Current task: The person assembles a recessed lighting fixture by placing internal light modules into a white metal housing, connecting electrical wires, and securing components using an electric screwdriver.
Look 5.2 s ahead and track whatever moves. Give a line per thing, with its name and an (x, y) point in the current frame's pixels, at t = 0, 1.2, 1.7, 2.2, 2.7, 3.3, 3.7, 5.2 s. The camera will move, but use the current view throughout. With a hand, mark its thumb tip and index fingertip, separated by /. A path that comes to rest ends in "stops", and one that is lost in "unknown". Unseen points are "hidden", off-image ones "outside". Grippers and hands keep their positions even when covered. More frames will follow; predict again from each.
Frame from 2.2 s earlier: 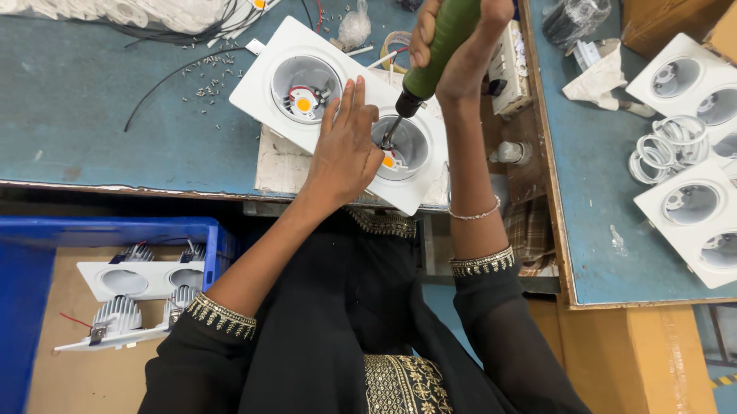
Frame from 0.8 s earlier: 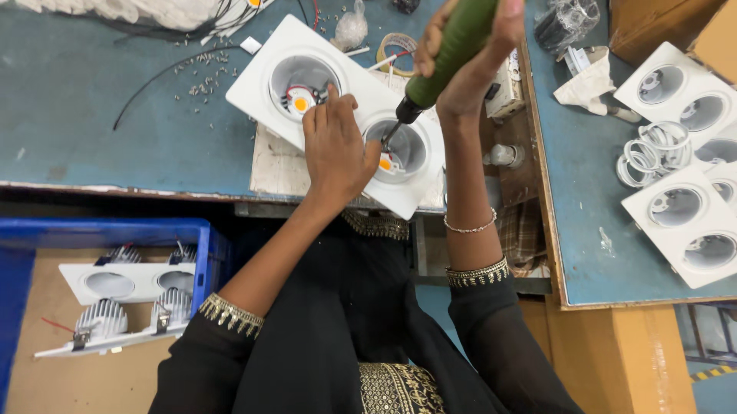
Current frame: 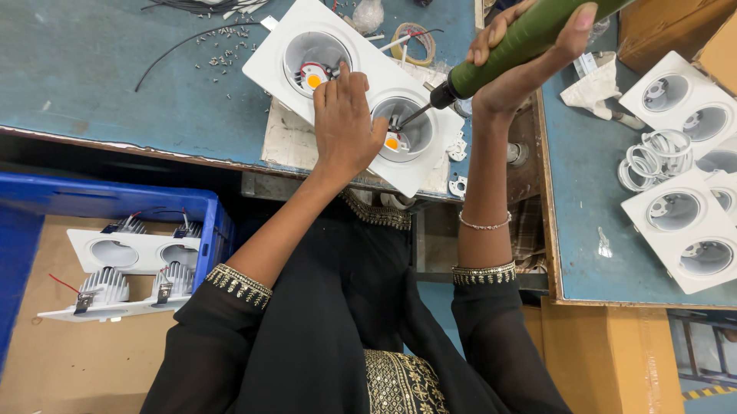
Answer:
green electric screwdriver: (512, 46) (501, 37) (484, 29) (507, 29) (638, 92) (650, 47) stops
white twin light fixture with wired LEDs: (355, 97) (356, 95) (357, 98) (358, 95) (354, 91) (365, 91) (370, 91) (80, 377)
left hand: (379, 118)/(359, 77) (382, 120)/(364, 88) (381, 120)/(365, 89) (382, 117)/(365, 83) (330, 55)/(298, 8) (289, 52)/(282, 58) (281, 68)/(270, 71) (93, 372)/(72, 369)
right hand: (594, 35)/(517, 24) (572, 7)/(494, 10) outside/(480, 4) (592, 6)/outside outside/(622, 97) (437, 154)/(417, 160) (435, 144)/(436, 135) (301, 239)/(301, 203)

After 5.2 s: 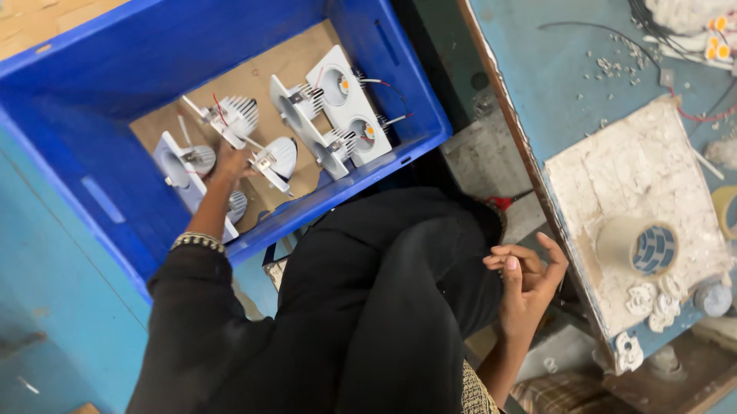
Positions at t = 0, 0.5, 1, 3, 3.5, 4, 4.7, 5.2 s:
white twin light fixture with wired LEDs: (244, 143) (280, 141) (287, 138) hidden hidden hidden (331, 175) (331, 175)
white twin light housing without LEDs: hidden hidden hidden outside outside outside outside (701, 276)
left hand: (253, 148)/(244, 132) (282, 148)/(263, 120) (300, 141)/(285, 125) unknown
right hand: (511, 256)/(540, 235) (494, 275)/(522, 264) (465, 272)/(484, 257) outside outside outside outside (668, 294)/(662, 269)

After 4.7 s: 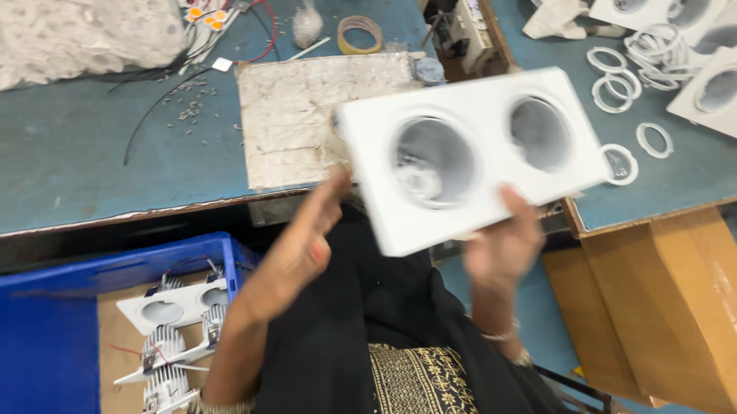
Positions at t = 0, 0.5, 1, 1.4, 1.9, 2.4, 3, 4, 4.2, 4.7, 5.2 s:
green electric screwdriver: (479, 27) (479, 27) (479, 27) (479, 27) (479, 27) outside (554, 9) outside outside outside outside
white twin light housing without LEDs: (474, 155) (313, 122) (311, 143) (306, 148) (305, 145) (319, 136) (315, 137) (314, 138) (314, 138) (318, 141) (320, 134)
left hand: (320, 244)/(338, 173) (238, 147)/(224, 99) (242, 170)/(226, 127) (242, 176)/(223, 132) (239, 181)/(210, 132) (261, 149)/(195, 98) (347, 133)/(339, 93) (345, 133)/(339, 91) (346, 132)/(338, 89) (345, 111)/(341, 74) (359, 111)/(359, 74)
right hand: (510, 188)/(504, 163) (321, 149)/(312, 140) (365, 206)/(359, 213) (438, 165)/(460, 154) (448, 115)/(454, 105) outside (717, 48)/(593, 25) (469, 36)/(419, 24) (403, 36)/(419, 38) (392, 22)/(406, 26) (399, 23)/(409, 27)

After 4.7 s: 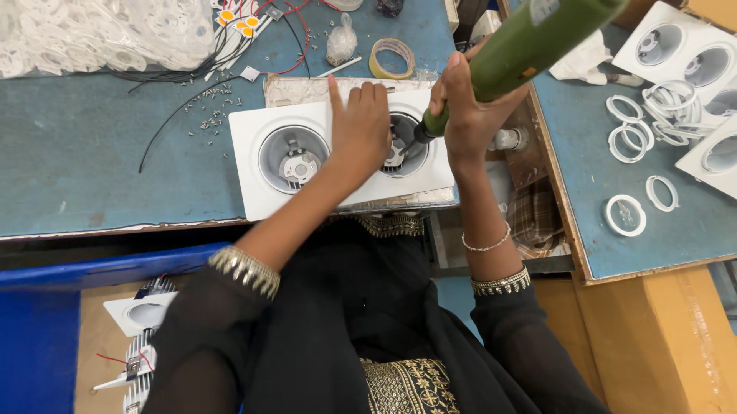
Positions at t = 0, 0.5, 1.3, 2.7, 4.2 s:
green electric screwdriver: (512, 55) (533, 57) (532, 57) (460, 55) (290, 60)
left hand: (374, 126)/(378, 88) (388, 126)/(396, 91) (386, 122)/(398, 93) (396, 77)/(393, 73) (269, 161)/(262, 136)
right hand: (455, 57)/(468, 64) (463, 60)/(471, 66) (467, 51)/(473, 62) (412, 50)/(424, 61) (270, 62)/(285, 67)

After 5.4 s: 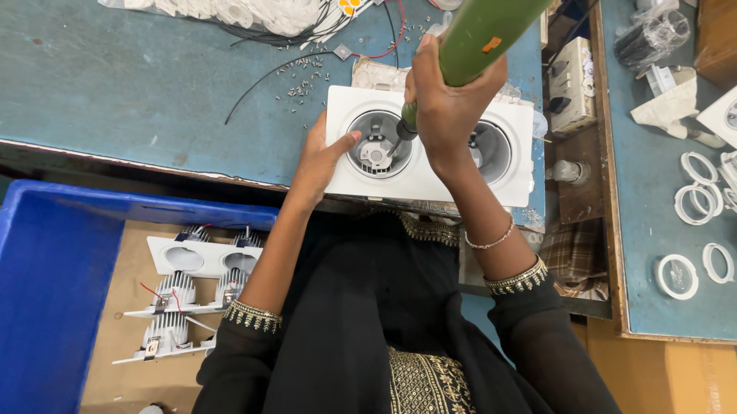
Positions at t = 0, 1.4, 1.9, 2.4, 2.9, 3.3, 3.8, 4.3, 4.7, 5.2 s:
green electric screwdriver: (472, 44) (432, 52) (414, 46) (441, 49) (468, 35) (464, 33) (437, 28) (447, 21) stops
right hand: (422, 39)/(435, 49) (386, 86)/(399, 56) (372, 76)/(386, 53) (393, 75)/(407, 49) (426, 40)/(438, 40) (422, 36)/(434, 33) (393, 40)/(400, 40) (401, 33)/(404, 37) (407, 29)/(413, 31) (402, 27)/(406, 39)

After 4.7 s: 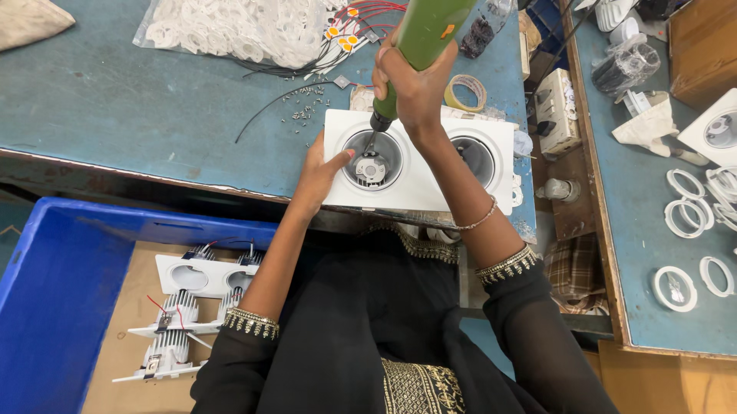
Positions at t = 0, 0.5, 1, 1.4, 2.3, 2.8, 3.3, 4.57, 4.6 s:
green electric screwdriver: (419, 40) (418, 42) (388, 48) (395, 39) (604, 83) (593, 81) (568, 84) (564, 78) (563, 78)
right hand: (386, 52)/(391, 53) (382, 51)/(386, 60) (357, 53)/(368, 42) (364, 45)/(376, 39) (559, 76)/(560, 84) (537, 85)/(544, 87) (523, 81)/(532, 84) (527, 74)/(533, 80) (526, 75)/(532, 81)

